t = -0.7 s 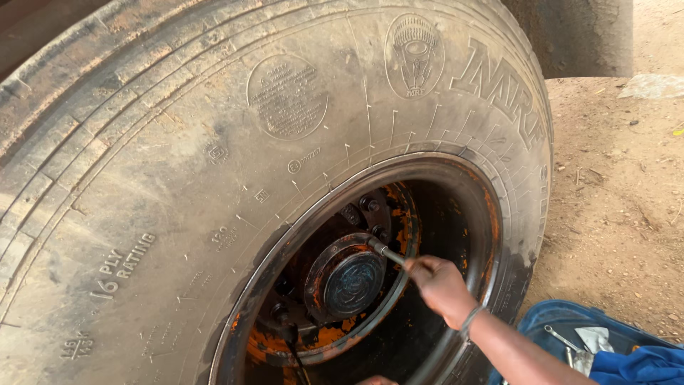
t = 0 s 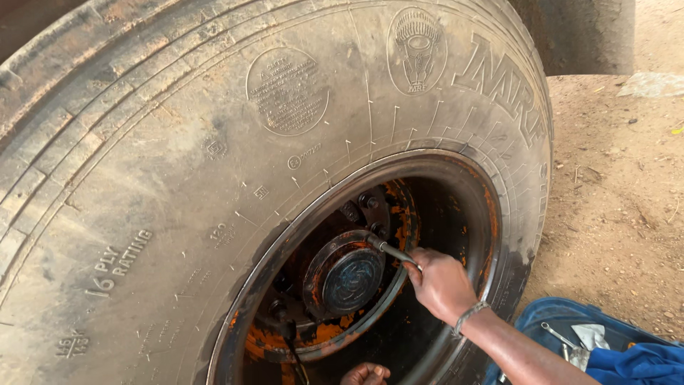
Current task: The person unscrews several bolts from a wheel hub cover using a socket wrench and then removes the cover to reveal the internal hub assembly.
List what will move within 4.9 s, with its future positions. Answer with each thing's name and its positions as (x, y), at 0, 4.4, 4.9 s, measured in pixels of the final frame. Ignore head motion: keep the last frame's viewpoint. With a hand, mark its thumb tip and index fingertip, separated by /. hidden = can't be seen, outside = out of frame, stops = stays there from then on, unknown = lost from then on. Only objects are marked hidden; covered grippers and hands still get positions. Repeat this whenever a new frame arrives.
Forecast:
metal socket wrench: (399, 255) (392, 234) (397, 238)
right hand: (407, 264)/(407, 263) (368, 242)/(377, 248) (375, 234)/(381, 249)

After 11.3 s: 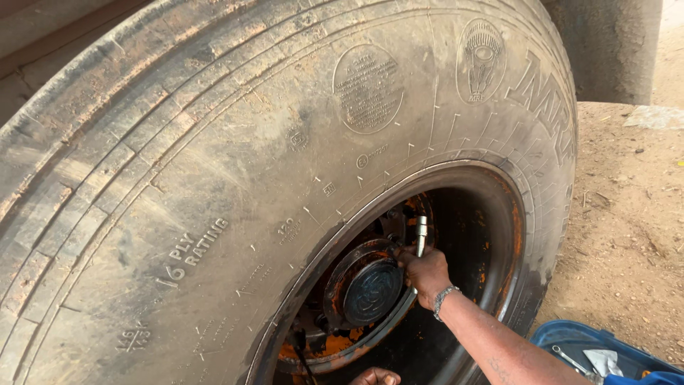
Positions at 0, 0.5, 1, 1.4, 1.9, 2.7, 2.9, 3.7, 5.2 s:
metal socket wrench: (421, 244) (421, 242) (428, 252) (419, 336) (429, 346) (423, 295) (426, 298) (423, 290) (427, 299)
small dark bolt: (395, 252) (393, 250) (397, 254) (385, 347) (379, 380) outside outside outside hidden
right hand: (396, 252)/(400, 255) (391, 248)/(400, 252) (401, 260)/(403, 258) (396, 357)/(398, 351) (411, 344)/(415, 344) (428, 293)/(418, 295) (422, 295)/(419, 298) (428, 299)/(423, 290) (430, 296)/(421, 310)

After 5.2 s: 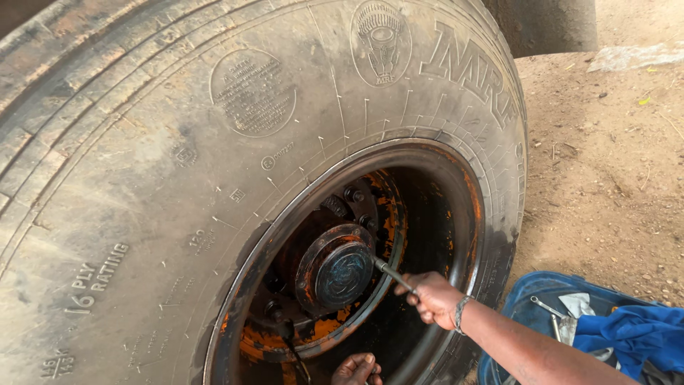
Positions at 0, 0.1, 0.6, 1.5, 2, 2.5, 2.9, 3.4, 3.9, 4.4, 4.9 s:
right hand: (402, 277)/(396, 291) (406, 281)/(405, 286) (418, 277)/(409, 275) (425, 272)/(410, 272) (419, 277)/(403, 276) (405, 284)/(398, 283) (405, 280)/(401, 282) (403, 276)/(403, 273) (404, 274)/(398, 286) (405, 276)/(403, 274) (403, 276)/(400, 281)

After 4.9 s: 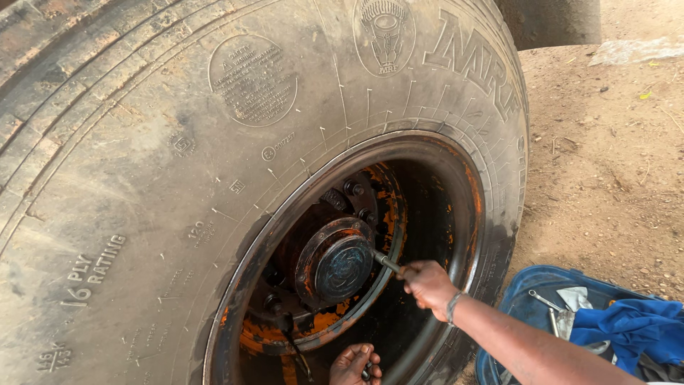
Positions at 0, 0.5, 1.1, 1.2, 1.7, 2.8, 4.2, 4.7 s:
small dark bolt: (367, 372) (368, 373) (369, 373) (369, 375) (370, 371) (371, 372) (378, 302) (384, 299)
left hand: (366, 347)/(371, 347) (367, 347)/(372, 349) (368, 348)/(372, 351) (367, 348)/(372, 350) (368, 346)/(373, 349) (370, 347)/(374, 349) (368, 284)/(377, 285) (374, 279)/(384, 281)

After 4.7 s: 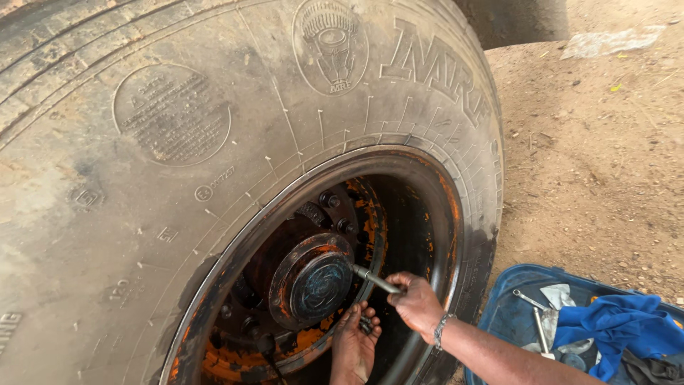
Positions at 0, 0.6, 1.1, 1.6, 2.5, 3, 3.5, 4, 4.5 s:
metal socket wrench: (383, 283) (398, 290) (412, 273) (418, 276) (423, 276) stops
small dark bolt: (366, 325) (368, 306) (366, 300) (371, 279) (367, 281) (367, 281) (367, 281) (368, 283) (384, 295)
small dark bolt: hidden (360, 272) (357, 281) (360, 264) (356, 266) (357, 265) (356, 265) (357, 267) (378, 274)
left hand: (354, 304)/(365, 304) (357, 290)/(364, 284) (354, 285)/(360, 280) (356, 270)/(361, 264) (355, 272)/(358, 266) (354, 269)/(357, 263) (353, 267)/(357, 262) (353, 267)/(359, 262) (378, 279)/(384, 277)
right hand: (389, 300)/(386, 287) (399, 295)/(393, 288) (421, 277)/(415, 267) (432, 276)/(422, 273) stops

